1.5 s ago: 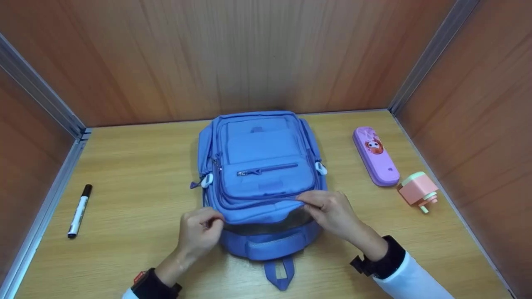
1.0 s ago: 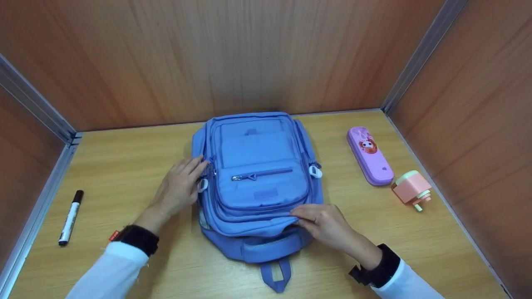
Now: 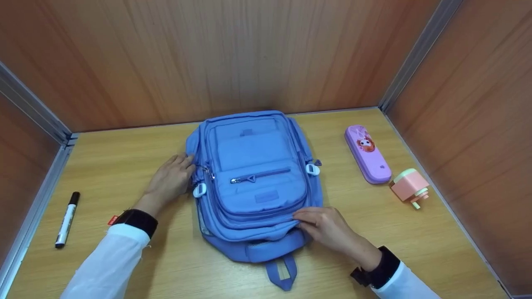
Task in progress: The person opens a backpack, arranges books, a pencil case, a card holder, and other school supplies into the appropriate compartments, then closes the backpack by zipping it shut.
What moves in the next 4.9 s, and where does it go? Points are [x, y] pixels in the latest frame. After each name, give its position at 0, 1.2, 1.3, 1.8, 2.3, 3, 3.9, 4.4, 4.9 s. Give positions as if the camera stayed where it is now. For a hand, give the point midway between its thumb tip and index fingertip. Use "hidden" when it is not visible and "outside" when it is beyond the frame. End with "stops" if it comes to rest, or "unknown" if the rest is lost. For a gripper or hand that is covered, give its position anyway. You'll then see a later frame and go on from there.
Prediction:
blue backpack: [254, 184] [246, 184] [246, 184] [243, 182] [242, 179] [240, 176] stops
left hand: [188, 172] [180, 205] [181, 208] [188, 217] [198, 225] [212, 230] [206, 225] stops
right hand: [292, 222] [280, 234] [278, 237] [290, 219] [287, 222] [281, 214] [268, 216] [246, 244] [248, 237]

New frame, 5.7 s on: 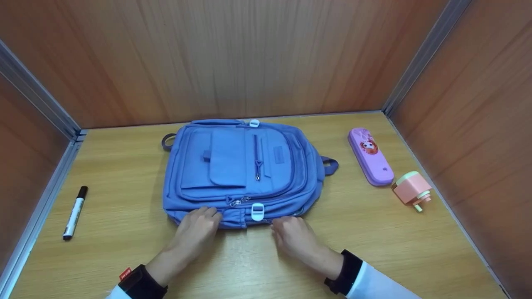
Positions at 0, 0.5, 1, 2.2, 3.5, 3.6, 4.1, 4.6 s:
blue backpack: [242, 172] [238, 171] [235, 170] [233, 173] [233, 182] stops
left hand: [208, 220] [197, 220] [186, 216] [261, 227] [234, 238] [230, 237] [212, 232] [198, 225]
right hand: [272, 231] [286, 228] [306, 218] [289, 242] [301, 234] stops

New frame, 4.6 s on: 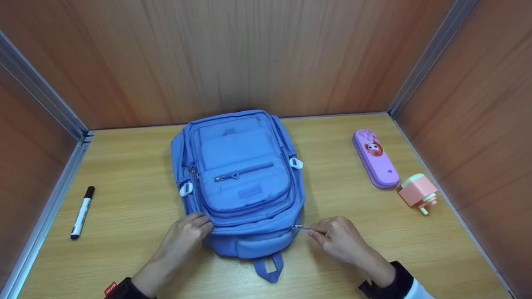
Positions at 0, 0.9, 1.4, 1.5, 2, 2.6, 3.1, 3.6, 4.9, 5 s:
blue backpack: [239, 182] [243, 183] [241, 184] [242, 184] [242, 185] [241, 186] [241, 186] [241, 186] [249, 184] [249, 184]
left hand: [202, 226] [246, 232] [237, 233] [236, 234] [230, 234] [232, 236] [231, 237] [210, 237] [242, 235] [245, 237]
right hand: [304, 234] [300, 239] [310, 222] [313, 219] [315, 200] [311, 180] [308, 175] [313, 181] [260, 236] [261, 235]

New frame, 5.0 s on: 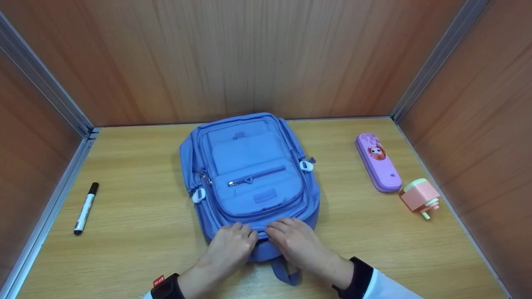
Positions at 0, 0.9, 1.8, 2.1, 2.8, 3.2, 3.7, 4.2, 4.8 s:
left hand: [247, 237] [195, 187] [195, 206] [198, 215] [222, 227] [231, 231] stops
right hand: [263, 236] [295, 228] [310, 207] [306, 214] [293, 223] [302, 208] [267, 212] [245, 215] [252, 211]

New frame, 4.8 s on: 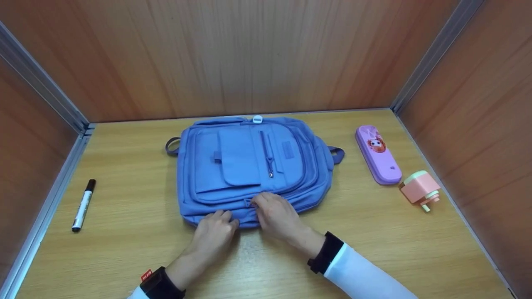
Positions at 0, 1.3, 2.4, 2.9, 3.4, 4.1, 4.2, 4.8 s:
blue backpack: [254, 170] [250, 170] [243, 165] [243, 166] [242, 169] [243, 172] [243, 172] [241, 177]
left hand: [226, 225] [209, 222] [180, 206] [224, 209] [274, 217] [264, 217] [261, 218] [248, 223]
right hand: [251, 206] [289, 198] [310, 192] [302, 207] [293, 218] [301, 216] [303, 215] [315, 204]

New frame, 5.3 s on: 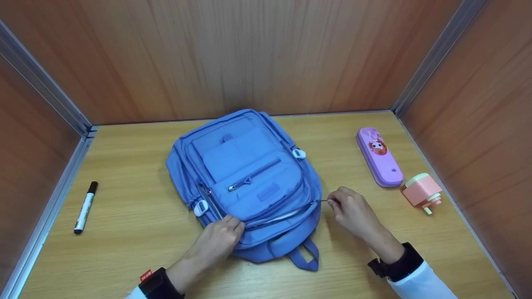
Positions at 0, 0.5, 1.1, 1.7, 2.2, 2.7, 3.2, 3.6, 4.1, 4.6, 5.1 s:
blue backpack: [246, 183] [252, 183] [255, 183] [256, 185] stops
left hand: [234, 226] [221, 219] [245, 225] [266, 228] [257, 229] [256, 229] [255, 229] [256, 230] [245, 226] [244, 205] [242, 182]
right hand: [326, 203] [326, 214] [316, 230] [309, 238] [316, 235] [323, 198] [315, 166] [311, 153] [328, 158] [391, 166] [414, 177]

